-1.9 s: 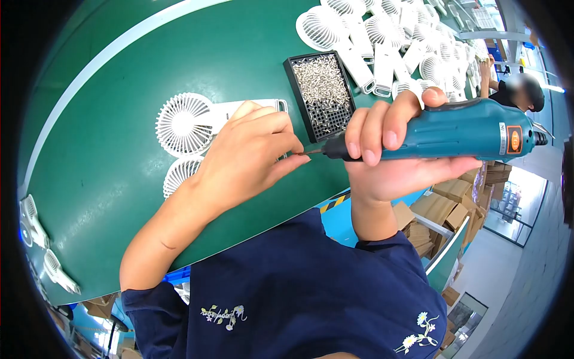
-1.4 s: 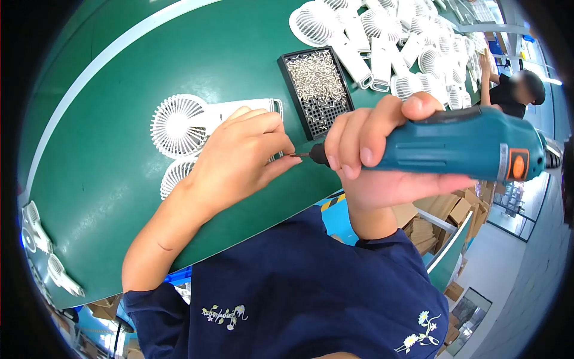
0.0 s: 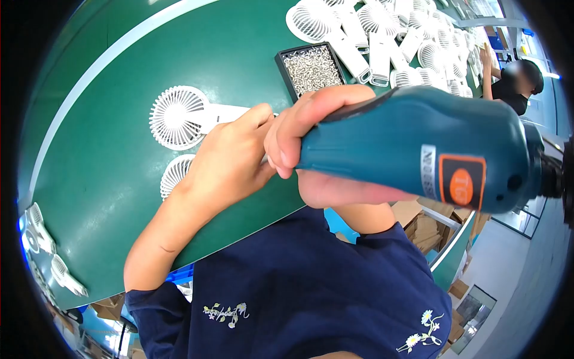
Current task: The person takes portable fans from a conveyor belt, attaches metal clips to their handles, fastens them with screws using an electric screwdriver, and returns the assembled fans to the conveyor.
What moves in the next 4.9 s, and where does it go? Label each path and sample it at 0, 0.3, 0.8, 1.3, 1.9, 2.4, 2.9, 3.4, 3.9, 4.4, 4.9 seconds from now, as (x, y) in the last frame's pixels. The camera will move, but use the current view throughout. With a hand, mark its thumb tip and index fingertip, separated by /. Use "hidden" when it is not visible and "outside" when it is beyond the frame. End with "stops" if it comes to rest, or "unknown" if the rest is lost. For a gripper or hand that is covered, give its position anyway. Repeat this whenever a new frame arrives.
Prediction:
teal electric screwdriver: (413, 148) (409, 152) (390, 95) (396, 103) (404, 119) (406, 120) (403, 114) (402, 124) (404, 123) (384, 214) (367, 223)
left hand: (278, 157)/(276, 137) (277, 156)/(274, 136) (268, 150)/(265, 131) (267, 148)/(265, 131) (259, 169)/(252, 160) (261, 168)/(257, 158) (261, 168)/(259, 158) (262, 172)/(260, 163) (267, 186)/(260, 177) (257, 173)/(253, 161) (254, 171)/(252, 161)
right hand: (416, 186)/(284, 143) (426, 196)/(273, 101) (430, 150)/(339, 56) (437, 156)/(354, 55) (468, 162)/(387, 55) (467, 153)/(404, 67) (457, 135)/(410, 70) (467, 156)/(410, 66) (469, 155)/(387, 73) (355, 234)/(322, 158) (320, 240)/(306, 170)

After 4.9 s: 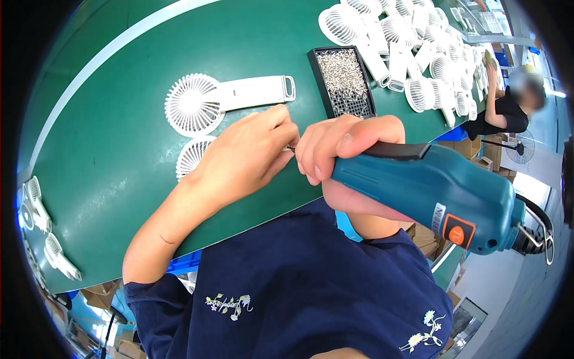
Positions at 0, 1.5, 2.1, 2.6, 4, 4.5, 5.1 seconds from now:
teal electric screwdriver: (417, 184) (346, 137) (344, 144) (347, 143) (454, 103) (465, 103) (456, 87)
white portable fan: (228, 150) outside stops
white portable fan: hidden (36, 199) (226, 89) (255, 86) (263, 93) (259, 97) (254, 98)
white portable fan: hidden (35, 210) (156, 75) (169, 104) (252, 138) (256, 150) (256, 150)
left hand: (285, 155)/(286, 144) (45, 193)/(40, 206) (215, 117)/(180, 102) (180, 136)/(167, 115) (312, 132)/(315, 73) (322, 120)/(335, 99) (314, 109)/(319, 89)
right hand: (376, 202)/(369, 140) (368, 142)/(318, 132) (368, 142)/(318, 138) (372, 144)/(315, 139) (467, 139)/(425, 65) (495, 145)/(469, 64) (470, 151)/(405, 37)

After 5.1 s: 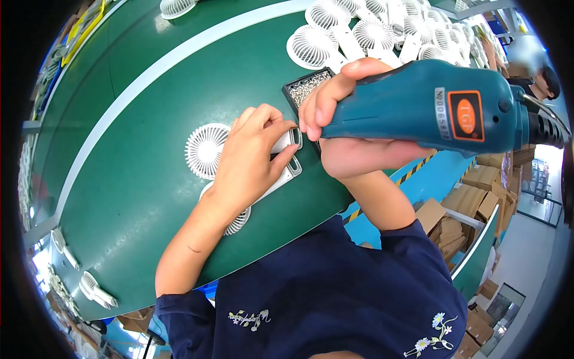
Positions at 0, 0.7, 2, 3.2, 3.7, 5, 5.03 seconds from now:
teal electric screwdriver: (413, 108) (391, 81) (415, 95) (407, 128) (390, 139) (424, 124) (422, 123)
white portable fan: (239, 146) (238, 146) (236, 148) (232, 150) (232, 150) stops
left hand: (291, 148)/(292, 128) (289, 151)/(291, 128) (289, 152)/(282, 135) (293, 160)/(288, 151) (294, 157)/(291, 146) (298, 165)/(299, 153) (297, 165)/(297, 155)
right hand: (443, 176)/(340, 66) (418, 138)/(309, 56) (453, 139)/(381, 61) (442, 191)/(342, 89) (418, 182)/(305, 102) (477, 160)/(416, 81) (474, 159)/(413, 80)

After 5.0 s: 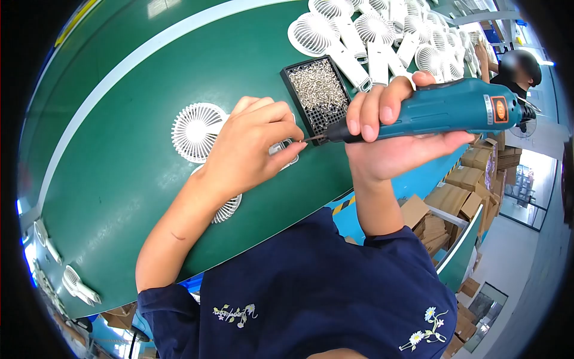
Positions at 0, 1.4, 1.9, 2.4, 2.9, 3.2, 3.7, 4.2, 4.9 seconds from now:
teal electric screwdriver: (429, 111) (407, 116) (394, 118) (427, 175) (410, 201) (406, 210) (424, 180) (402, 160) (420, 157)
left hand: (295, 149)/(297, 138) (270, 152)/(268, 147) (271, 149)/(267, 146) (245, 109)/(265, 113) (240, 111)/(266, 118) (241, 111)/(268, 120) (267, 148)/(252, 119) (260, 174)/(260, 113) (255, 185)/(253, 111)
right hand: (474, 149)/(425, 70) (445, 183)/(346, 78) (441, 168)/(307, 91) (475, 226)/(475, 144) (451, 255)/(456, 169) (435, 274)/(453, 183) (468, 238)/(457, 142) (437, 219)/(356, 114) (455, 193)/(409, 115)

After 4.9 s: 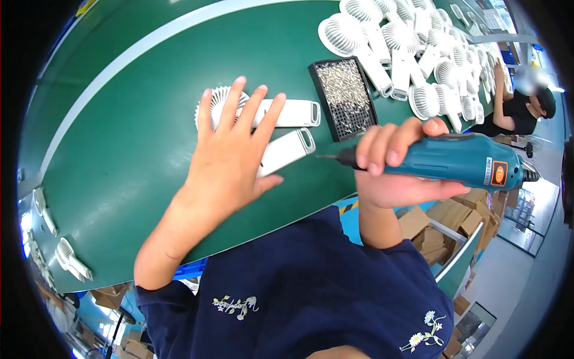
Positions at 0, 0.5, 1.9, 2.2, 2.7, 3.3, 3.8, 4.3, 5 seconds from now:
teal electric screwdriver: (439, 160) (395, 180) (457, 162) (459, 128) (448, 115) (454, 123) (442, 183) (430, 186) (425, 193)
white portable fan: (254, 112) outside outside hidden hidden hidden hidden hidden hidden
white portable fan: (262, 163) (212, 10) outside outside outside outside hidden hidden hidden
white portable fan: (69, 261) (69, 261) (149, 119) (178, 151) (220, 153) (213, 158) stops
white portable fan: (74, 259) (74, 259) (189, 139) (214, 141) (254, 127) (281, 130) (272, 132) stops
left hand: (273, 173)/(282, 98) (217, 29)/outside (204, 156)/(165, 148) (231, 210)/(189, 171) (278, 183)/(275, 130) (320, 155)/(330, 136) (311, 166)/(312, 160) (308, 172)/(307, 165) (306, 172)/(306, 165)
right hand: (467, 199)/(435, 119) (415, 180)/(378, 162) (475, 188)/(455, 134) (477, 164)/(451, 95) (466, 153)/(423, 78) (485, 151)/(451, 86) (462, 220)/(418, 142) (447, 239)/(405, 144) (441, 239)/(393, 148)

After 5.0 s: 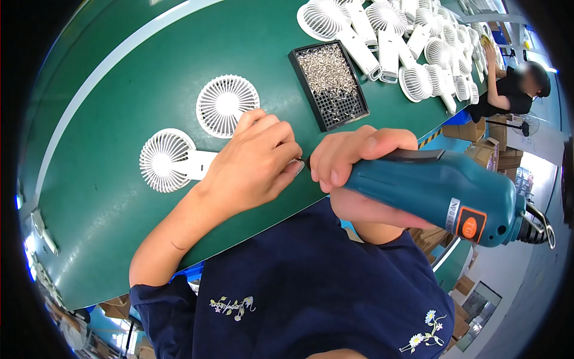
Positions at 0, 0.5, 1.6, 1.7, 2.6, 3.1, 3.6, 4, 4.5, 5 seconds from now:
teal electric screwdriver: (422, 187) (418, 174) (444, 194) (443, 199) (440, 126) (410, 223) (395, 204) (387, 206) (452, 125) (447, 121)
white portable fan: (248, 129) (246, 130) (243, 132) (243, 132) (246, 131) (237, 118) (233, 117) (232, 117) (236, 110) (236, 110)
left hand: (293, 166)/(291, 160) (288, 170)/(284, 163) (262, 115)/(269, 114) (258, 111)/(266, 112) (287, 177)/(288, 170) (281, 178)/(276, 169) (274, 165)/(274, 154) (271, 166)/(276, 154) (277, 146)/(295, 117) (277, 130)/(281, 102)
right hand: (442, 235)/(382, 137) (436, 241)/(378, 129) (482, 260)/(512, 170) (482, 269)/(519, 174) (502, 157)/(427, 63) (421, 273)/(375, 181) (427, 257)/(369, 148) (405, 259)/(351, 152) (477, 174)/(459, 80) (474, 167)/(444, 79)

